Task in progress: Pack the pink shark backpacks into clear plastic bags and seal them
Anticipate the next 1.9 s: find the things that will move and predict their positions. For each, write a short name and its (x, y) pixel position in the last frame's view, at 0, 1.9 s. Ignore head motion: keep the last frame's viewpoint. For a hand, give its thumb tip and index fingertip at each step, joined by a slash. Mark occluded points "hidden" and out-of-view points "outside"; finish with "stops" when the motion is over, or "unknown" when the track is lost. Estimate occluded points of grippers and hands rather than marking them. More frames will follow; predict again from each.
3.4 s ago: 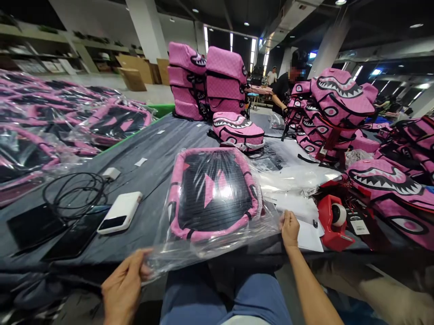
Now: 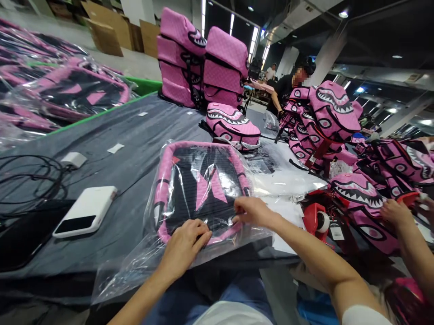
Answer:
left hand: (212, 231)/(208, 243) (173, 238)/(173, 242)
right hand: (230, 226)/(235, 215) (311, 247)/(316, 262)

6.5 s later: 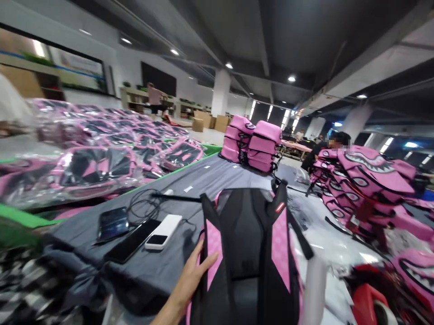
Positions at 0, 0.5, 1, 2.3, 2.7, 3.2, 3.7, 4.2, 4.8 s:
pink shark backpack: (245, 257) (239, 265) (238, 264) (240, 251) (246, 244) (247, 236) (249, 240) (241, 231) (242, 235)
left hand: (216, 249)/(212, 239) (216, 224)/(204, 225) (206, 201)/(202, 202) (227, 184)/(221, 188) (243, 204)/(239, 198) (281, 210)/(280, 212) (273, 194)/(270, 199) (283, 223)/(281, 223) (296, 224)/(299, 210)

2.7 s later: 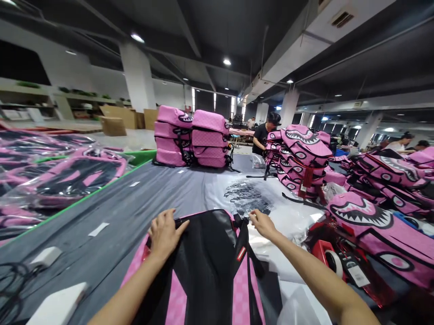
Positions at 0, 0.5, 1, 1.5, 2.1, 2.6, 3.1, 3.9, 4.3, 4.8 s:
pink shark backpack: (203, 269) (201, 261) (204, 266) (191, 259) (187, 271) (188, 286) (194, 278) (198, 318) (195, 297) (192, 292)
left hand: (190, 221)/(184, 215) (237, 210)/(237, 212) (222, 198)/(221, 204) (242, 223)/(241, 223) (253, 221)/(254, 204) (233, 252)/(235, 252) (170, 272)/(168, 277) (182, 263)/(181, 252) (195, 236)/(186, 229) (201, 248)/(197, 238)
right hand: (246, 220)/(247, 224) (248, 208)/(254, 209) (250, 210)/(254, 210) (244, 213)/(247, 212) (259, 213)/(264, 216) (228, 201)/(232, 197) (206, 225)/(209, 210) (218, 254)/(216, 243) (205, 232)/(212, 224) (200, 261)/(200, 242)

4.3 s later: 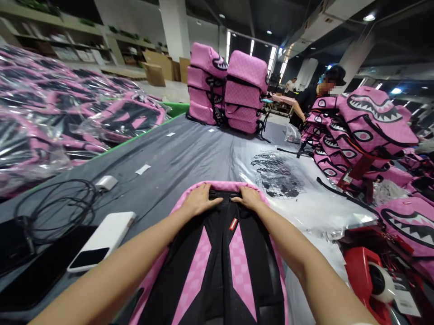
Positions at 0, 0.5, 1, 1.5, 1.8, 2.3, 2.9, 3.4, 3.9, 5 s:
pink shark backpack: (217, 253) (215, 251) (210, 255) (214, 256) (213, 246) (217, 265) (216, 242) (217, 237) (212, 237) (219, 227)
clear plastic bag: hidden hidden hidden hidden hidden (290, 193) (290, 193) (290, 193) (290, 193) (278, 182)
left hand: (222, 200)/(214, 190) (227, 214)/(224, 202) (233, 308)/(227, 311) (223, 244)/(227, 224) (222, 238)/(225, 217) (223, 274)/(227, 243) (231, 222)/(229, 205) (214, 210)/(205, 207) (216, 211)/(202, 199) (240, 250)/(251, 230)
right hand: (232, 198)/(239, 192) (225, 228)/(227, 208) (221, 253)/(220, 230) outside outside/(211, 323) (225, 236)/(233, 210) (231, 213)/(224, 205) (208, 206)/(211, 199) (210, 193)/(207, 190) (290, 164)/(288, 171)

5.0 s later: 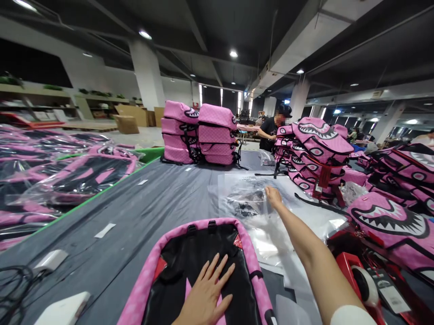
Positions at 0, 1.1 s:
pink shark backpack: (200, 275) outside
clear plastic bag: (254, 206) (193, 295)
left hand: (228, 296)/(235, 266) (177, 324)/outside
right hand: (262, 187)/(261, 193) (197, 308)/(212, 307)

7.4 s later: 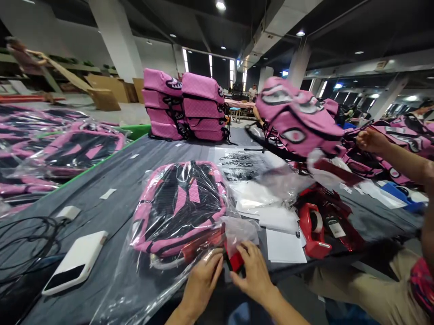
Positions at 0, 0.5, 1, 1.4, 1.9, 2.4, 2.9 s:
red hang tag: (224, 248) (230, 241) (230, 244) (231, 247) (222, 251) (220, 249) (227, 248)
left hand: (219, 253)/(223, 247) (222, 245)/(219, 235) unknown
right hand: (235, 267)/(235, 246) (232, 245)/(236, 225) (242, 227)/(237, 218) (253, 234)/(246, 225) (234, 248)/(237, 231) (220, 250)/(225, 239) (233, 246)/(234, 253)

